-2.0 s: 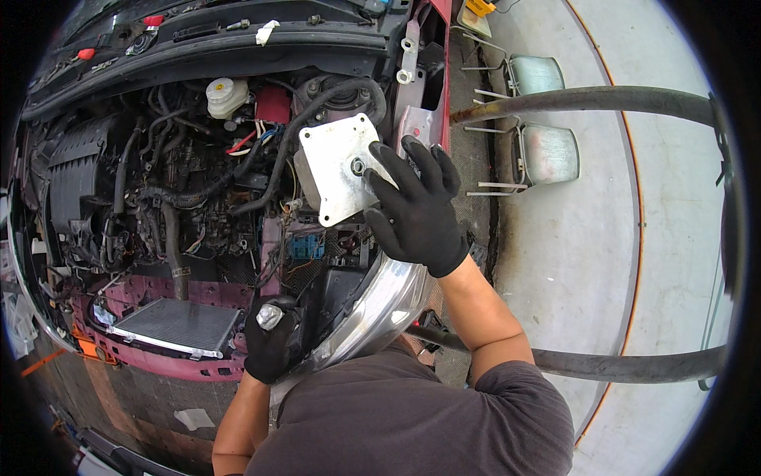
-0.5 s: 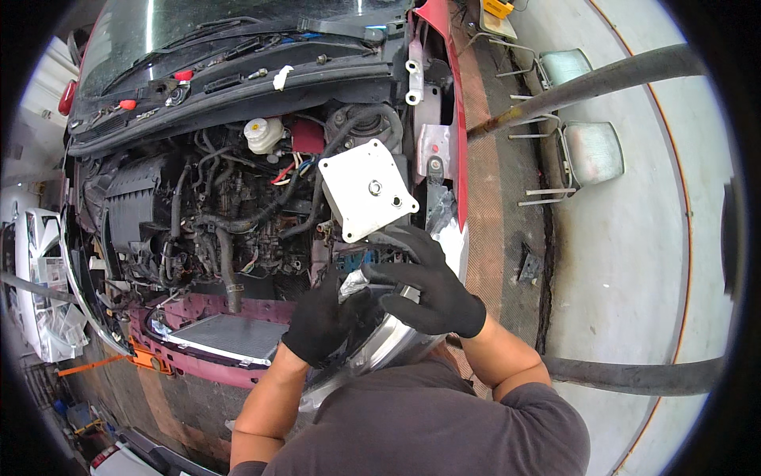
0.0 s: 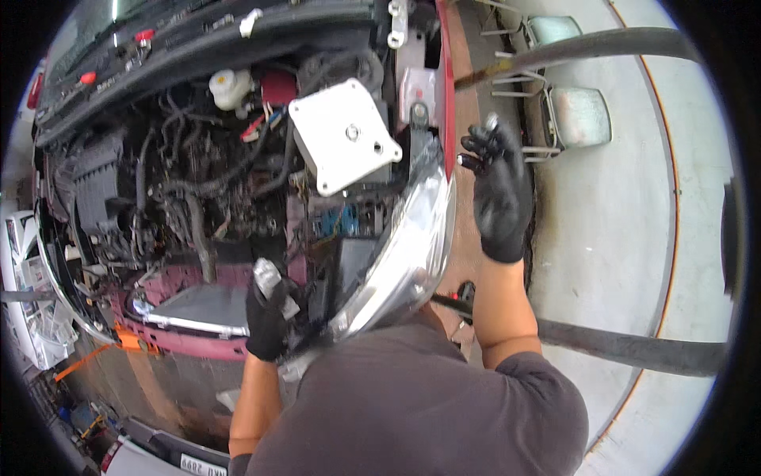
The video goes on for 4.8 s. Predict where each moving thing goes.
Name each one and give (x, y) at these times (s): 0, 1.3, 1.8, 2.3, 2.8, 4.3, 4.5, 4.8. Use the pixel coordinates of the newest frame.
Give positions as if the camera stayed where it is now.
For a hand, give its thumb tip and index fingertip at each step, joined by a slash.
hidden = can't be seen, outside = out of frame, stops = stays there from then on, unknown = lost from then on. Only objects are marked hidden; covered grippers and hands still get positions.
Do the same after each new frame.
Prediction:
crumpled silver sealant tube: (274, 287) (275, 309) (278, 310) (278, 309) (278, 309) (278, 309) (289, 299) (317, 258)
left hand: (279, 281)/(277, 274) (280, 311)/(283, 306) (284, 311)/(286, 302) (282, 312)/(288, 306) (285, 312)/(291, 307) (283, 308)/(286, 304) (292, 295)/(295, 291) (322, 272)/(319, 251)
right hand: (493, 161)/(484, 125) (369, 159)/(365, 114) (361, 166)/(358, 120) (371, 184)/(367, 141) (365, 171)/(368, 119) (400, 164)/(390, 130) (392, 198)/(375, 166) (363, 253)/(342, 217)

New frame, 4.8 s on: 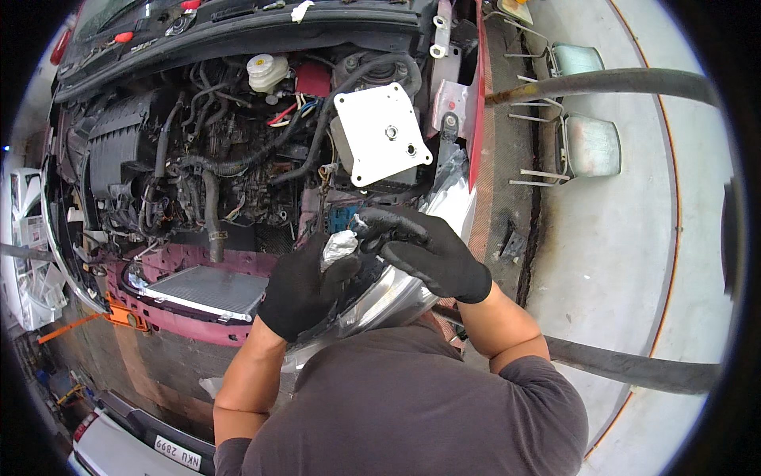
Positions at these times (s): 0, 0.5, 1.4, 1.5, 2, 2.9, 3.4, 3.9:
crumpled silver sealant tube: (339, 249) (344, 239) (334, 283) stops
left hand: (343, 263)/(340, 242) (349, 252)/(344, 231) (343, 279)/(345, 275) stops
right hand: (387, 248)/(369, 212) (395, 246)/(377, 210) (398, 174)/(393, 140) (398, 177)/(394, 142) (401, 184)/(404, 144) (411, 173)/(413, 130) (399, 182)/(408, 135) (417, 151)/(407, 119)

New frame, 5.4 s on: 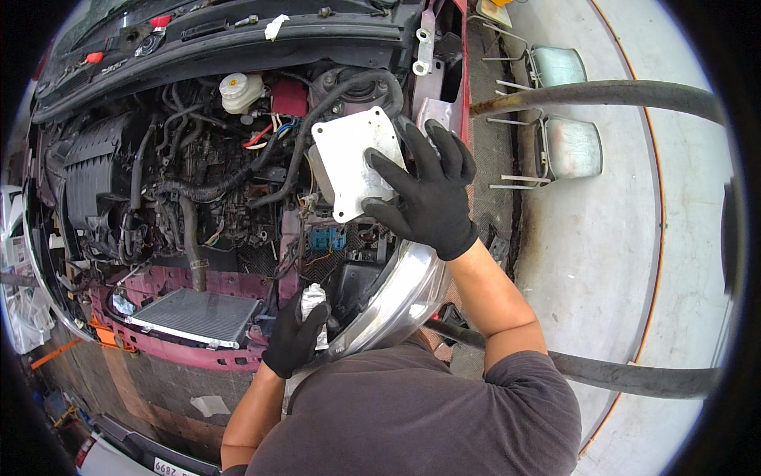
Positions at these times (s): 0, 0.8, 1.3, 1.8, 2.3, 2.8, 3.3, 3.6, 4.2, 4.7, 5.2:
right hand: (371, 204)/(379, 160) (370, 200)/(376, 152) (386, 193)/(392, 145) (383, 203)/(390, 154) (388, 204)/(400, 155) (397, 201)/(413, 158) (401, 213)/(424, 166) (379, 242)/(412, 182) (362, 243)/(405, 192) (372, 240)/(406, 193) (383, 225)/(411, 180)

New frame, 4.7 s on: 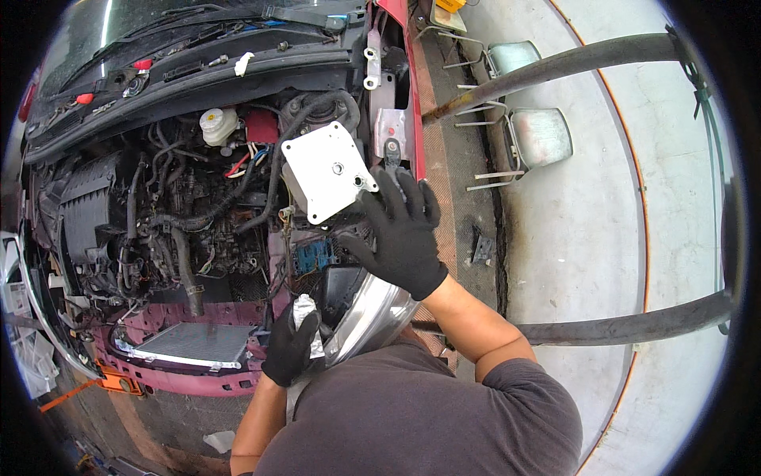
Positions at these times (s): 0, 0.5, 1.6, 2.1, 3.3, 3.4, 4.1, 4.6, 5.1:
crumpled silver sealant tube: (306, 318) (298, 319) (299, 317) (296, 315) (273, 360) (267, 379) (252, 430) (258, 426) (284, 438)
left hand: (314, 314)/(315, 312) (306, 317)/(308, 316) (305, 314)/(306, 310) (304, 313)/(305, 311) (270, 356)/(274, 348) (242, 366)/(259, 363) (210, 422)/(235, 411) (269, 433)/(270, 415) (296, 448)/(275, 426)
right hand: (346, 239)/(371, 193) (354, 224)/(373, 181) (330, 232)/(353, 181) (355, 202)/(362, 161) (313, 237)/(328, 198) (321, 253)/(322, 220) (286, 407)/(265, 402) (278, 420)/(254, 392) (289, 447)/(252, 439)

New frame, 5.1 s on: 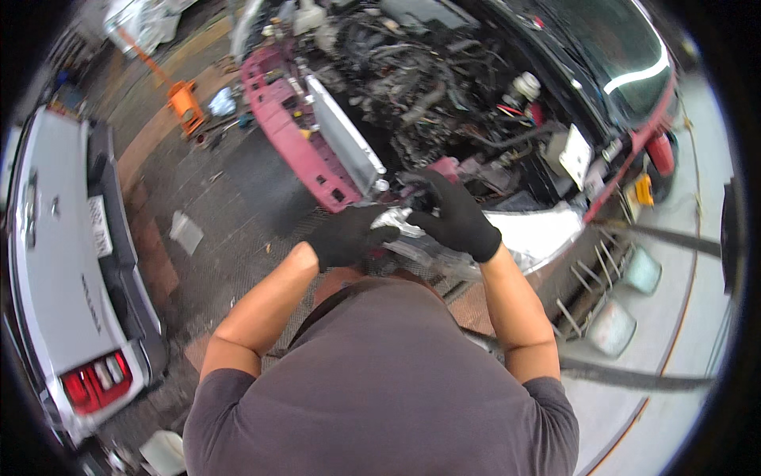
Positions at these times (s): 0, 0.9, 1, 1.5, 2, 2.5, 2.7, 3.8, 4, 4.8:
crumpled silver sealant tube: (391, 220) (244, 278) (235, 278) (147, 257) (111, 193) (115, 137) (118, 120) (196, 156) (196, 160) (191, 150)
left hand: (395, 234)/(393, 209) (264, 287)/(264, 274) (256, 287)/(256, 275) (163, 263)/(166, 261) (125, 206)/(127, 206) (122, 144)/(125, 146) (125, 129)/(129, 131) (202, 168)/(203, 172) (202, 170)/(202, 175) (166, 115)/(173, 120)
right hand: (412, 218)/(409, 176) (258, 263)/(246, 252) (248, 264)/(237, 253) (157, 251)/(154, 241) (126, 197)/(125, 198) (123, 138)/(123, 131) (131, 121)/(131, 114) (250, 150)/(245, 142) (252, 152)/(246, 144) (156, 129)/(161, 122)

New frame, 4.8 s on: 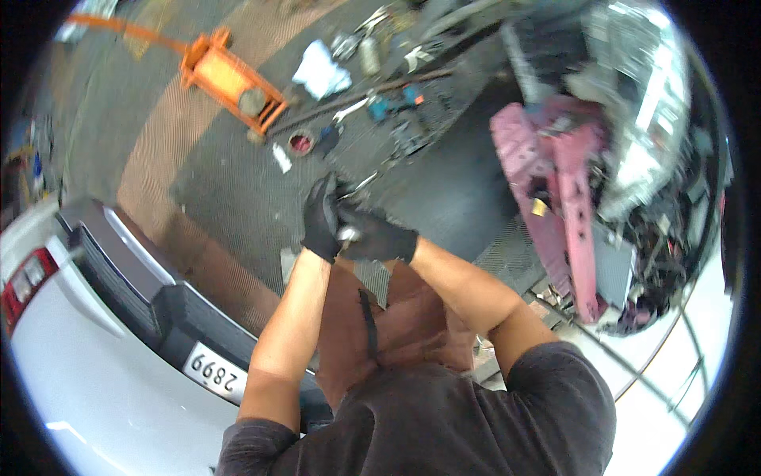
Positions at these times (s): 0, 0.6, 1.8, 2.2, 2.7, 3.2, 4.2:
chrome ratchet wrench: (350, 234) (497, 390) (592, 423) (628, 382) (654, 353) (672, 324) (717, 249)
small metal socket: hidden hidden (583, 374) (614, 341) (623, 328) hidden hidden
left hand: (314, 176)/(337, 181) (503, 277)/(507, 279) (590, 370)/(582, 377) (621, 338)/(617, 340) (632, 317)/(628, 319) (629, 332)/(626, 330) (631, 299)/(626, 302)
right hand: (346, 249)/(329, 212) (466, 372)/(471, 357) (589, 408)/(589, 405) (619, 375)/(620, 365) (644, 346)/(644, 337) (660, 315)/(664, 307) (708, 230)/(711, 225)

